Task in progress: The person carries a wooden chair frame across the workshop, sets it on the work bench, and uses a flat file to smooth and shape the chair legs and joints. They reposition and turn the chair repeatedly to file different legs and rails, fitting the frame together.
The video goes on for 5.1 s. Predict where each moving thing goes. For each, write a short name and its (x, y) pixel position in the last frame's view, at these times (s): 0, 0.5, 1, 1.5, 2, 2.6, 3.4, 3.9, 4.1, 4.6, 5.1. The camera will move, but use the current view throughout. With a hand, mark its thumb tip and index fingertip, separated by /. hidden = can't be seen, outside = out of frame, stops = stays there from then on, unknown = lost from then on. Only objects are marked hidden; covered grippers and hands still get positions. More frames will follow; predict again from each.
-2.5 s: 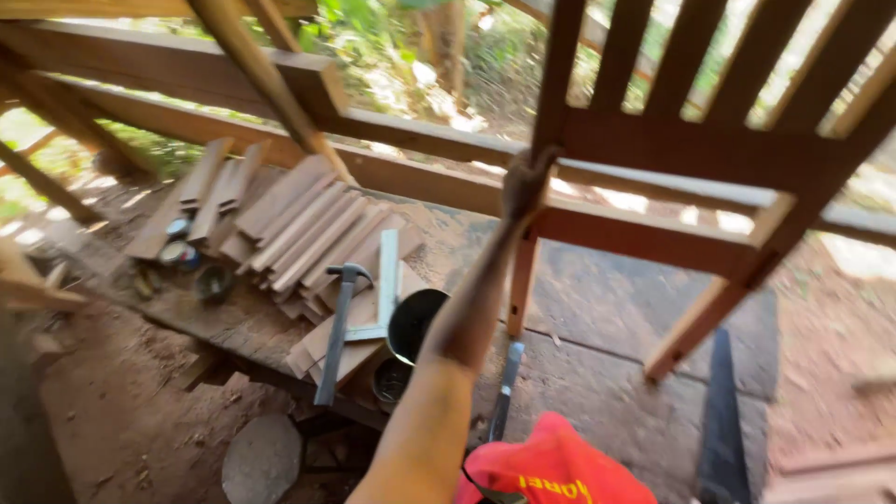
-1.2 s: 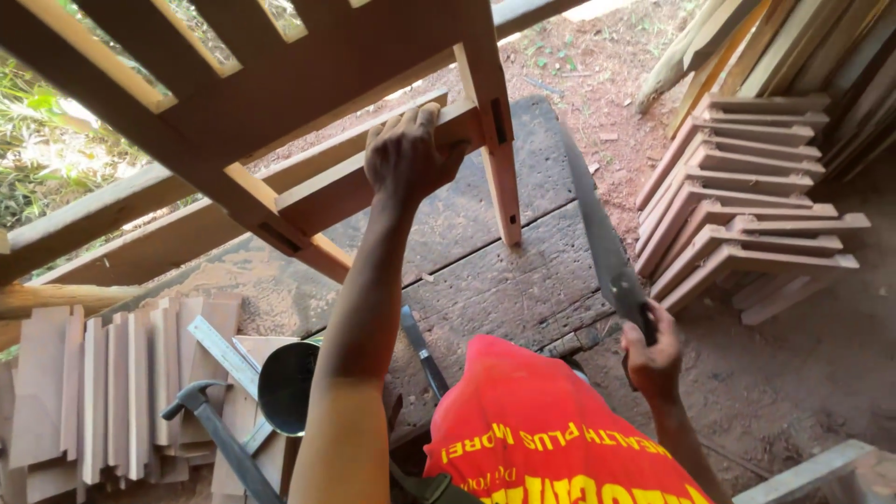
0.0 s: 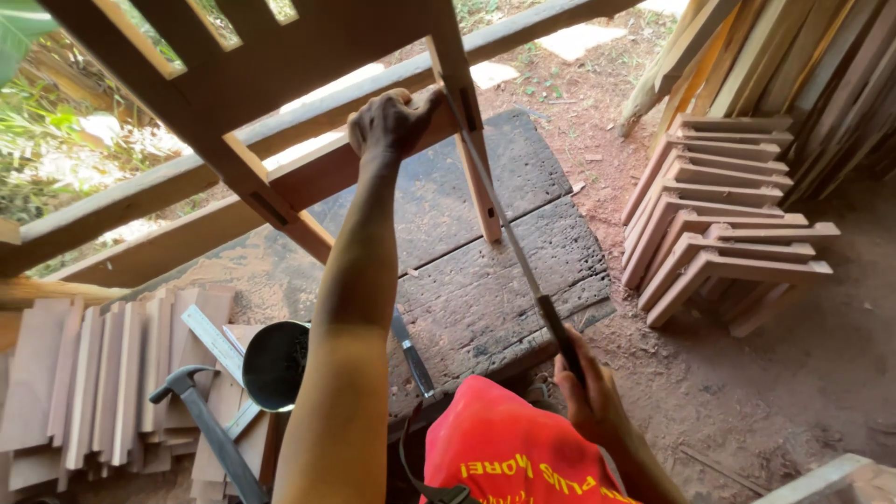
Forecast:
wooden slatted chair back frame: (315, 70) (309, 69) (317, 82) (313, 86) (317, 83) (327, 82) (348, 151) (363, 177) (365, 179) (366, 194) (368, 211)
hand saw with dark handle: (515, 245) (537, 283) (550, 279) (528, 240) (526, 227) (514, 213) (480, 142) (496, 170) (468, 125) (508, 182) (486, 144)
left hand: (439, 91)/(408, 127) (438, 97)/(406, 139) (435, 103)/(406, 138) (437, 100)/(410, 140) (438, 104)/(406, 143) (429, 111)/(423, 129) (456, 159)/(424, 163) (473, 162)/(434, 171) (475, 162)/(434, 171) (471, 162)/(438, 168) (469, 170)/(440, 169)
right hand: (563, 376)/(564, 328) (568, 375)/(570, 332) (579, 383)/(585, 332) (566, 371)/(573, 305) (558, 351)/(569, 296) (539, 323)/(543, 272) (512, 196)/(507, 163) (550, 233)/(540, 192) (492, 155)/(490, 121) (583, 266)/(575, 226) (500, 168)/(507, 142)

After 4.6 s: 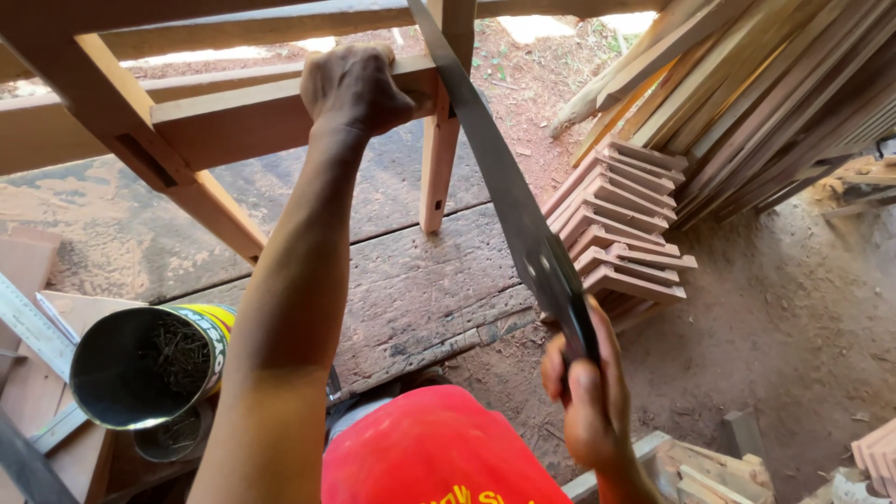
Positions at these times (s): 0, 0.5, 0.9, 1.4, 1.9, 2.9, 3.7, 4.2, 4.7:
wooden slatted chair back frame: (259, 91) (260, 120) (255, 114) (269, 116) (258, 107) (260, 106) (248, 110) outside outside
hand saw with dark handle: (511, 203) (476, 107) (495, 143) (500, 139) (483, 127) (485, 111) (503, 255) (508, 259) (512, 262)
left hand: (427, 94)/(379, 86) (422, 104)/(382, 89) (424, 102)/(381, 88) (414, 99)/(384, 82) (414, 99)/(379, 73) (403, 93)/(370, 76) (390, 94)/(365, 75) (399, 85)/(375, 62) (423, 88)/(411, 93)
right hand: (573, 345)/(571, 282) (501, 172)/(506, 119) (524, 244)/(540, 189) (515, 215)/(536, 169) (500, 220)/(517, 179) (491, 176)/(515, 136) (551, 411)/(568, 379) unknown

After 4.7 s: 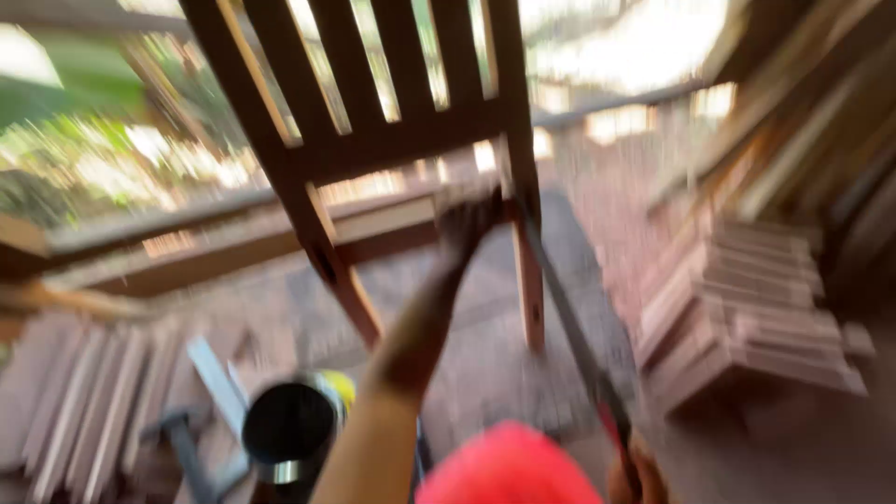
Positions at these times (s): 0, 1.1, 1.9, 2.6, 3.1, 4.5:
wooden slatted chair back frame: (403, 143) (394, 214) (420, 228) (403, 242) (407, 233) (398, 222)
hand saw with dark handle: (571, 329) (568, 334) (580, 377) (570, 328) (584, 357) (565, 294)
left hand: (488, 202)/(482, 207) (488, 176)/(488, 200) (492, 183)/(491, 205) (489, 195)/(490, 211) (489, 192)/(496, 209) (485, 178)/(484, 199)
right hand: (611, 475)/(629, 449) (614, 483)/(622, 454) (605, 484)/(609, 450) (589, 414)/(606, 383) outside/(642, 498) (599, 407)/(607, 379)

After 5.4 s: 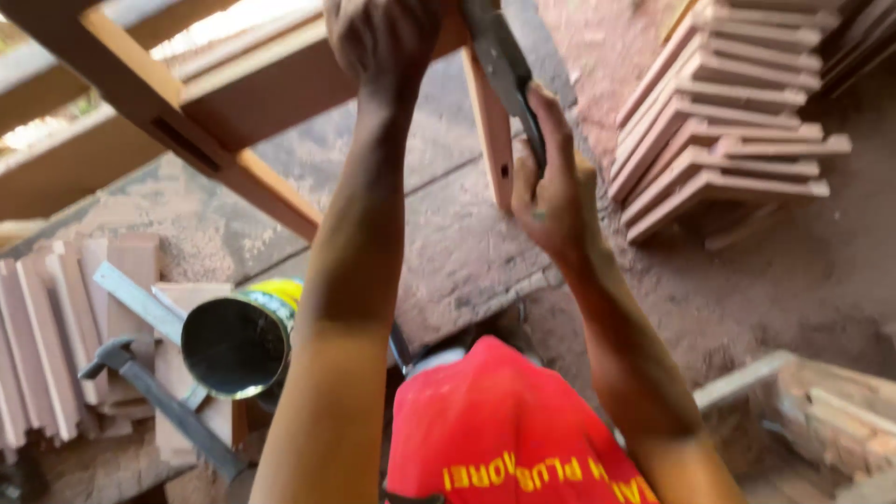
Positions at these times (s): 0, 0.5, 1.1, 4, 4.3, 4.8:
wooden slatted chair back frame: (294, 84) (290, 96) (315, 86) hidden (316, 98) (311, 96)
hand saw with dark handle: (504, 63) (494, 86) (530, 131) (503, 109) (513, 100) (508, 109)
right hand: (531, 134)/(539, 86) (527, 183)/(538, 141) (571, 238)/(573, 206) (544, 204)/(549, 171) (536, 195)/(543, 151) (527, 174)/(540, 148)

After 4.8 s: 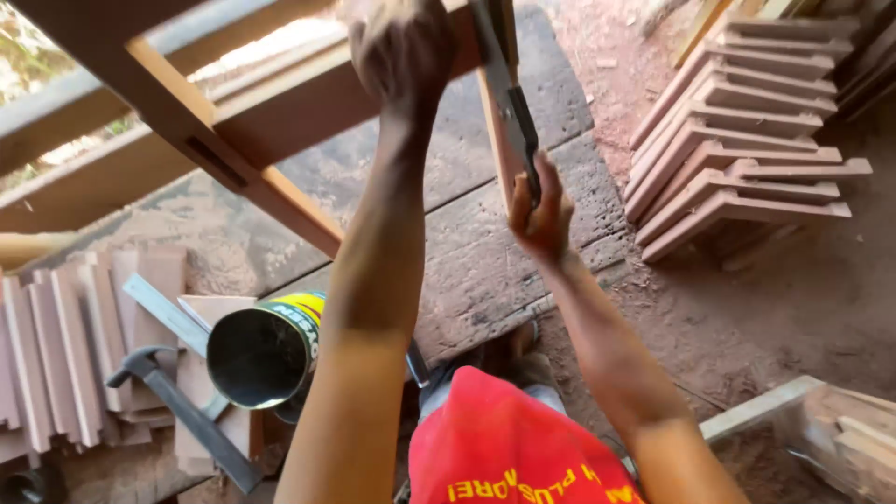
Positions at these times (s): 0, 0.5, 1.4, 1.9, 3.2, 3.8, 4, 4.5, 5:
wooden slatted chair back frame: (301, 77) (295, 59) (277, 25) outside outside outside (351, 11) outside outside
hand saw with dark handle: (507, 91) (574, 214) (474, 69) (486, 95) (499, 115) (505, 117) (521, 149) (524, 176) (556, 91)
left hand: outside/(421, 8) outside outside/(408, 32) outside/(417, 41) (441, 20)/(438, 33) (449, 17)/(448, 57) (473, 8)/(471, 53) (483, 65)/(472, 90) (501, 12)/(480, 8)
right hand: (525, 160)/(540, 132) (623, 371)/(633, 342) (502, 160)/(512, 119) (490, 187)/(496, 180) (496, 181)/(505, 191) (503, 191)/(525, 205) (506, 230)/(515, 221) (505, 253)/(520, 251) (558, 154)/(545, 195)

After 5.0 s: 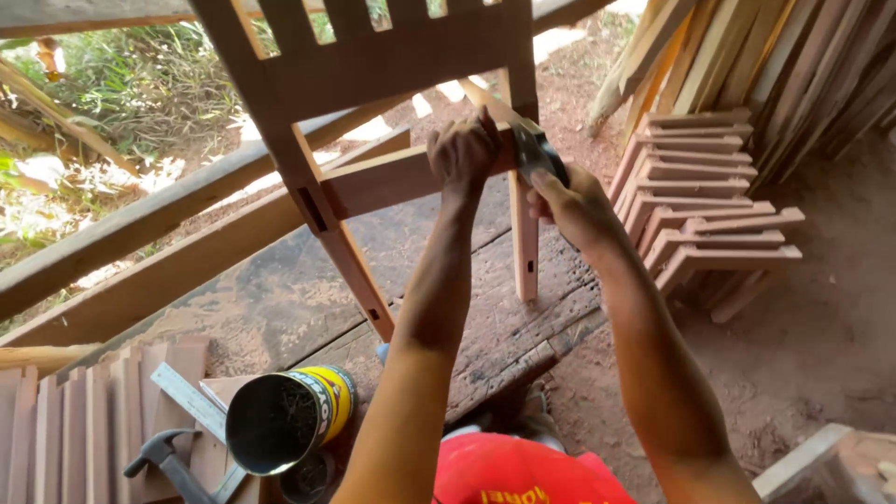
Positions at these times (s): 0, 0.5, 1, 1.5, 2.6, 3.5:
wooden slatted chair back frame: (392, 70) (387, 69) (404, 98) (411, 68) (406, 122) (321, 38)
hand saw with dark handle: (525, 137) (525, 190) (531, 185) (539, 177) (550, 226) (492, 114)
left hand: (487, 117)/(474, 118) (483, 134)/(478, 136) (476, 142)/(482, 126) (495, 121)/(493, 144) (438, 37)/outside (413, 15)/outside
right hand: (533, 173)/(532, 206) (522, 256)/(530, 257) (533, 230)/(543, 242) (545, 246)/(552, 241) (551, 253)/(556, 244) (512, 177)/(512, 181)

